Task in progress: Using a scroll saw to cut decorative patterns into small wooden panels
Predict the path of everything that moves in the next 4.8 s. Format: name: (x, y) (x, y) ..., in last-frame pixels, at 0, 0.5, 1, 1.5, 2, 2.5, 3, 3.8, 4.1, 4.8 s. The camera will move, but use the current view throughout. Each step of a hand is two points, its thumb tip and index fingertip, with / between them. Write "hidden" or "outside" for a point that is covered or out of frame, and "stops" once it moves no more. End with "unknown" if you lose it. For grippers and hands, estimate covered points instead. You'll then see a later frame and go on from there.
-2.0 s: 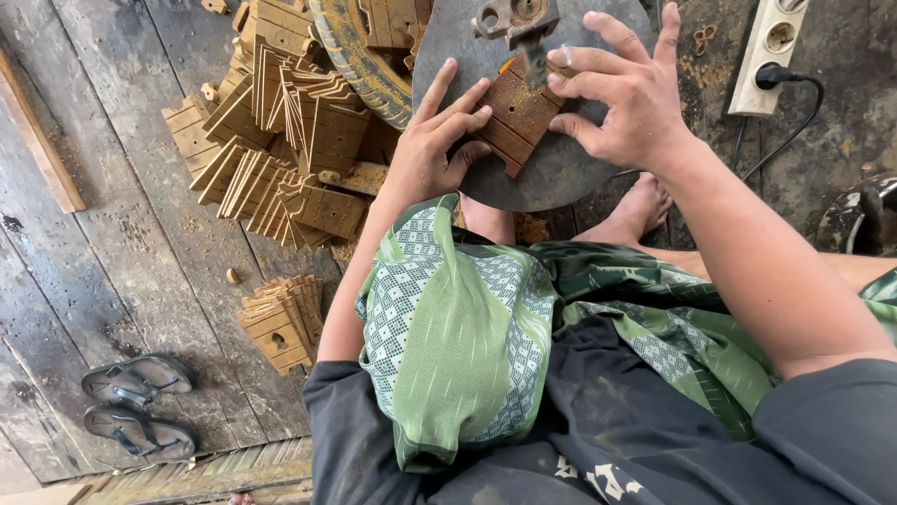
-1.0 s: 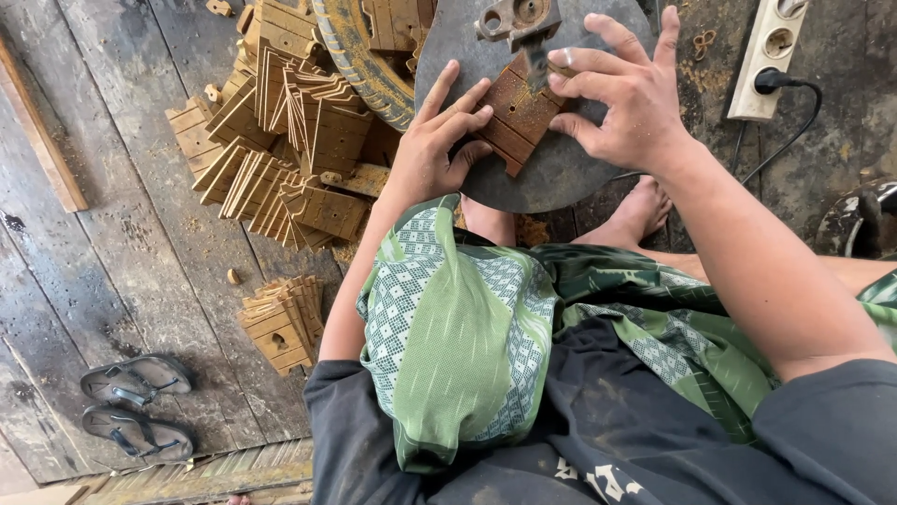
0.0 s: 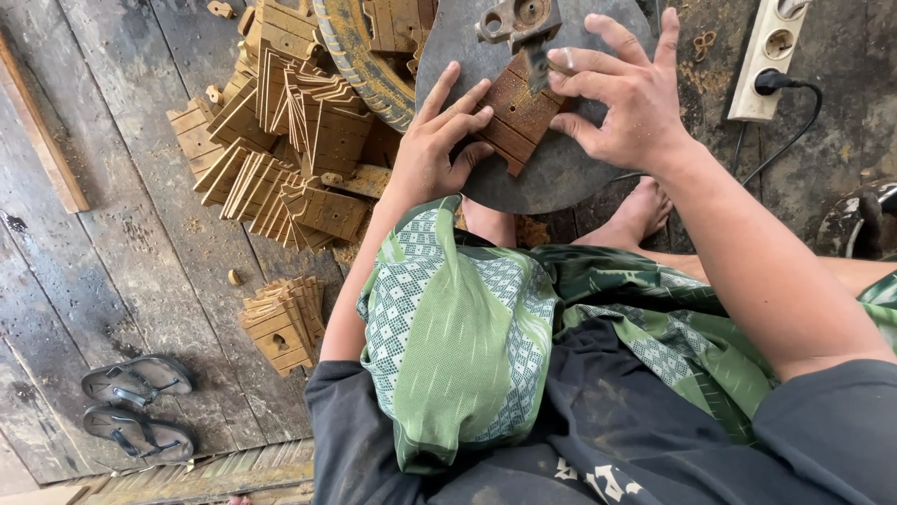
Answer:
grooved brown wooden panel stack: (519, 115) (518, 116) (519, 113) (530, 117) (535, 112) stops
left hand: (494, 140)/(488, 120) (498, 149)/(488, 126) (478, 116)/(503, 65) (494, 141)/(500, 74) (534, 163)/(493, 105) (560, 178)/(488, 99) (562, 176)/(486, 97) (554, 179)/(487, 91) (547, 178)/(488, 89) (537, 179)/(490, 80)
right hand: (550, 121)/(552, 89) (513, 190)/(555, 86) (527, 181)/(549, 86) (571, 166)/(553, 91) (577, 136)/(580, 127) (576, 132)/(576, 118) (574, 130)/(575, 115) (572, 133)/(575, 120) (569, 136)/(575, 122) (564, 140)/(574, 128)

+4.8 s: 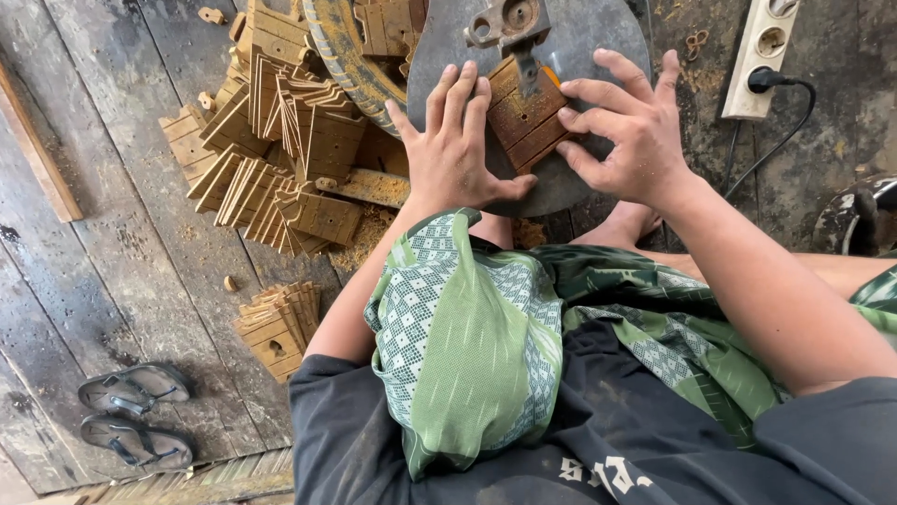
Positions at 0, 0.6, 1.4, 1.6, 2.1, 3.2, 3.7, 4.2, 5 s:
left hand: (531, 182)/(482, 84) (520, 190)/(490, 72) (497, 177)/(502, 56) (494, 174)/(504, 54) (483, 168)/(505, 53) (478, 164)/(508, 54) (481, 164)/(504, 53) (490, 169)/(506, 48) (495, 173)/(494, 50)
right hand: (558, 143)/(568, 130) (554, 146)/(569, 140) (544, 160)/(560, 146) (543, 164)/(557, 149) (541, 164)/(552, 150) (534, 163)/(547, 148) (537, 161)/(549, 146) (541, 158)/(552, 144) (546, 153)/(552, 140)

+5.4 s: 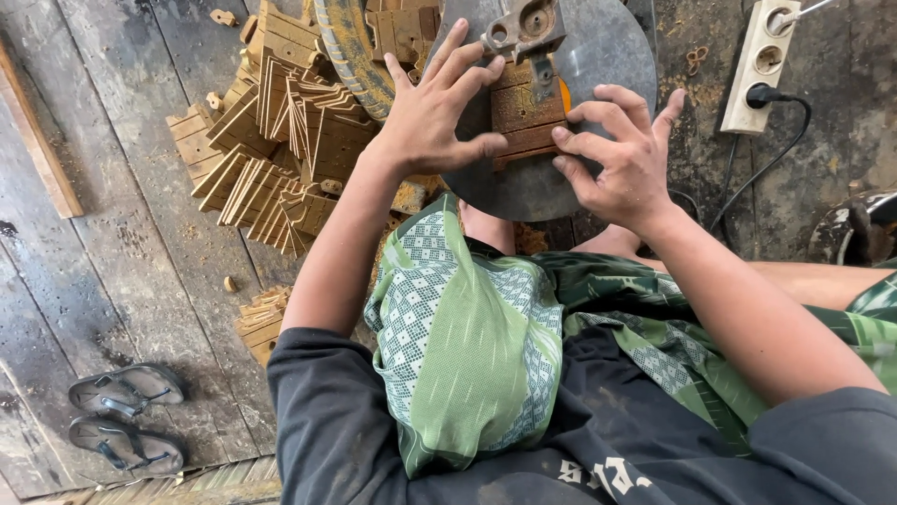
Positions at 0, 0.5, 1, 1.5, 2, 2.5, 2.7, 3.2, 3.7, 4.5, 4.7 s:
left hand: (506, 146)/(503, 70) (490, 128)/(489, 83) (495, 134)/(480, 93) (497, 136)/(477, 93) (502, 139)/(472, 101) (502, 143)/(469, 107) stops
right hand: (556, 156)/(561, 149) (563, 140)/(570, 151) (567, 131)/(572, 138) (570, 122)/(576, 133) (571, 114)/(579, 128) (571, 107)/(579, 120) (572, 104)/(581, 118) (572, 98)/(580, 110) (574, 95)/(581, 105) (547, 150)/(576, 99) (537, 170)/(576, 97)

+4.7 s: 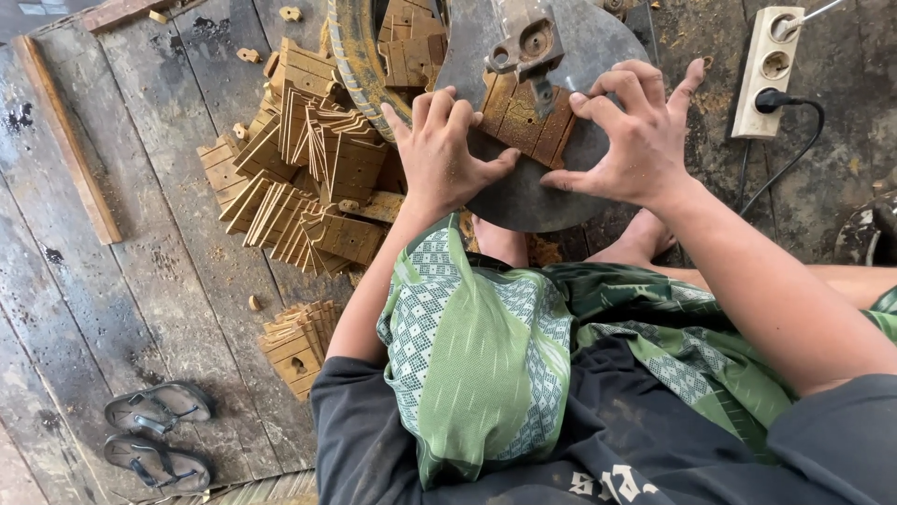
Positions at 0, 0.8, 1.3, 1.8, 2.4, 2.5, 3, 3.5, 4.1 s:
grooved brown wooden panel stack: (528, 118) (534, 123) (529, 138) (529, 138) (528, 137) (527, 137) (527, 136) (528, 132) (527, 128)
left hand: (512, 153)/(470, 127) (493, 149)/(500, 122) (498, 177)/(498, 149) (507, 178)/(497, 156) (511, 179)/(496, 155) (513, 178)/(496, 155) (515, 178)/(494, 155) stops
right hand: (543, 183)/(578, 111) (566, 157)/(569, 134) (569, 129)/(574, 132) (562, 146)/(569, 127) (563, 143)/(568, 123) (564, 142)/(568, 122) (565, 137)/(567, 120) (549, 200)/(560, 103) (536, 195)/(557, 101)

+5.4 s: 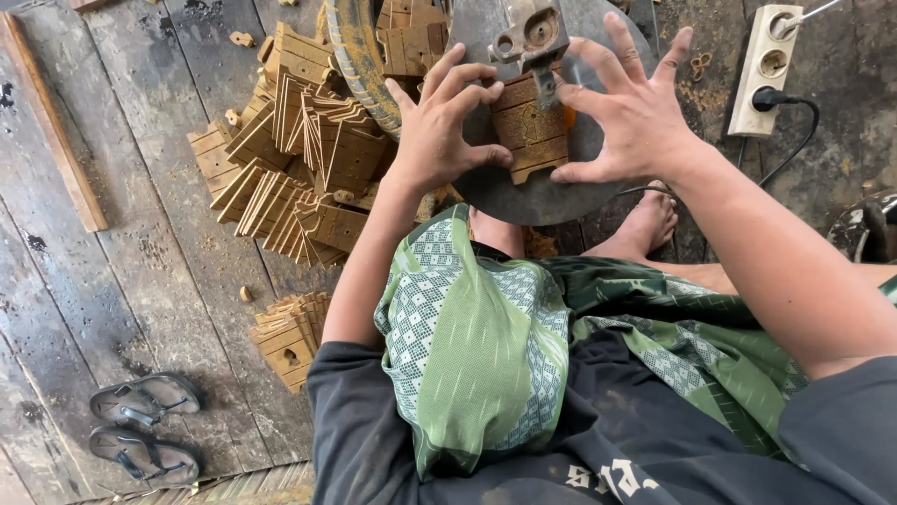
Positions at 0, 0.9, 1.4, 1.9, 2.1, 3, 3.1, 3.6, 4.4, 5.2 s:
grooved brown wooden panel stack: (530, 125) (532, 122) (533, 121) (532, 120) (532, 118) (534, 119) (533, 119) (535, 116) (533, 111) (534, 106)
left hand: (511, 159)/(501, 100) (527, 163)/(489, 112) (542, 190)/(491, 113) (545, 184)/(490, 109) (545, 185)/(490, 106) (541, 185)/(490, 95) (538, 184)/(491, 94) (528, 184)/(498, 88) (509, 173)/(513, 69) (497, 163)/(520, 63)
right hand: (554, 180)/(559, 97) (574, 162)/(568, 131) (574, 158)/(571, 138) (574, 158)/(571, 138) (573, 157)/(571, 138) (571, 157)/(570, 137) (571, 157)/(570, 137) (564, 163)/(570, 142) (550, 169)/(562, 149) (539, 165)/(555, 144)

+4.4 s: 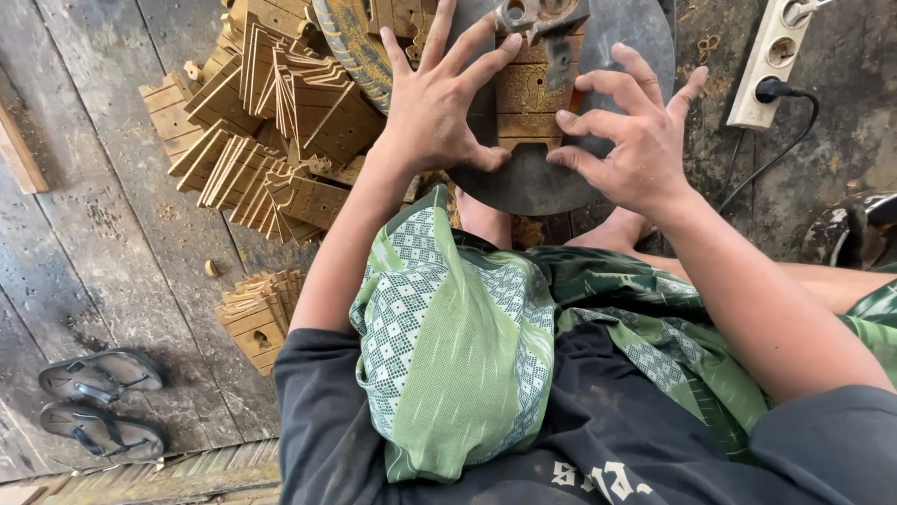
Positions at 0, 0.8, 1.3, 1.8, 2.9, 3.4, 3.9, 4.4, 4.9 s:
left hand: (504, 156)/(517, 39) (492, 145)/(525, 32) (491, 142)/(523, 30) (488, 140)/(520, 32) (485, 137)/(522, 32) (485, 138)/(524, 30) (489, 89)/(510, 50) (495, 129)/(463, 108) (510, 149)/(471, 132)
right hand: (549, 155)/(563, 134) (537, 151)/(556, 128) (535, 149)/(554, 127) (532, 148)/(554, 127) (529, 148)/(549, 128) (526, 153)/(550, 127) (546, 145)/(555, 127) (573, 137)/(569, 122) (551, 152)/(570, 101)

